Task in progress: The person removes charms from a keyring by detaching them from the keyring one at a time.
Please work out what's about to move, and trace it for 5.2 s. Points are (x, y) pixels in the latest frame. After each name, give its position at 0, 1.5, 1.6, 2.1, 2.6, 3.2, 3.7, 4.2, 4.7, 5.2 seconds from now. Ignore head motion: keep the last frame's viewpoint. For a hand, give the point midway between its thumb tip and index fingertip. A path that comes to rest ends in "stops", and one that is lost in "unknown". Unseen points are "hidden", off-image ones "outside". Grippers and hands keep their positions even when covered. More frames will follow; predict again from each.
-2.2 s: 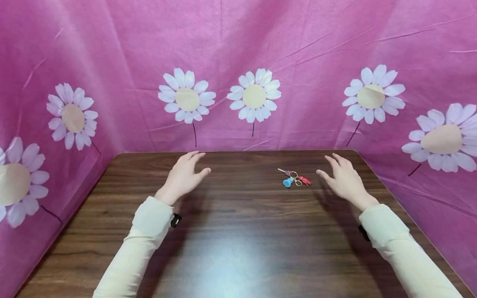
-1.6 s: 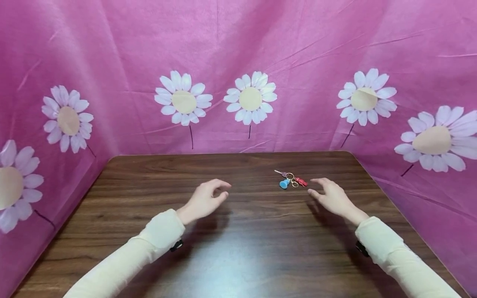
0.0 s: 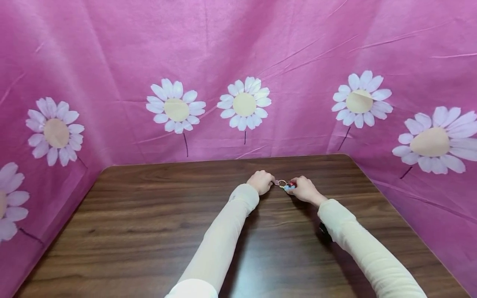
keyring with key and blue charm: (283, 185) (280, 190) (281, 190) (279, 188) (273, 181) (259, 179) (246, 198) (244, 193) (239, 191) (238, 191)
red charm: (293, 184) (287, 190) (287, 191) (290, 184) (282, 179) (274, 179) hidden hidden hidden hidden
left hand: (279, 184) (279, 192) (279, 191) (280, 190) (275, 184) (262, 177) (253, 186) (247, 186) (242, 187) (242, 184)
right hand: (295, 188) (292, 197) (292, 196) (290, 192) (278, 187) (266, 185) (253, 199) (255, 194) (251, 191) (249, 190)

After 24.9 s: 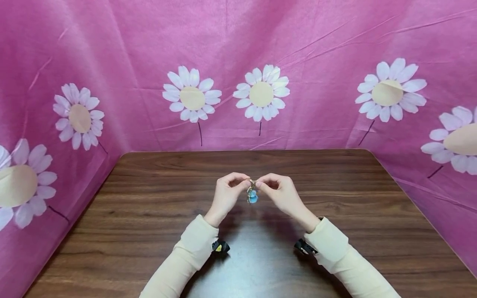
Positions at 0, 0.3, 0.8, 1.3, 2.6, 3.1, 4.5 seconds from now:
keyring with key and blue charm: (252, 193) (254, 195) (247, 193) (239, 192) (244, 201) (240, 199) (243, 196)
red charm: hidden hidden hidden (267, 192) (269, 177) (269, 178) hidden
left hand: (255, 181) (257, 182) (245, 178) (243, 182) (248, 191) (244, 189) (247, 185)
right hand: (261, 185) (262, 186) (263, 190) (268, 195) (270, 180) (271, 181) (264, 184)

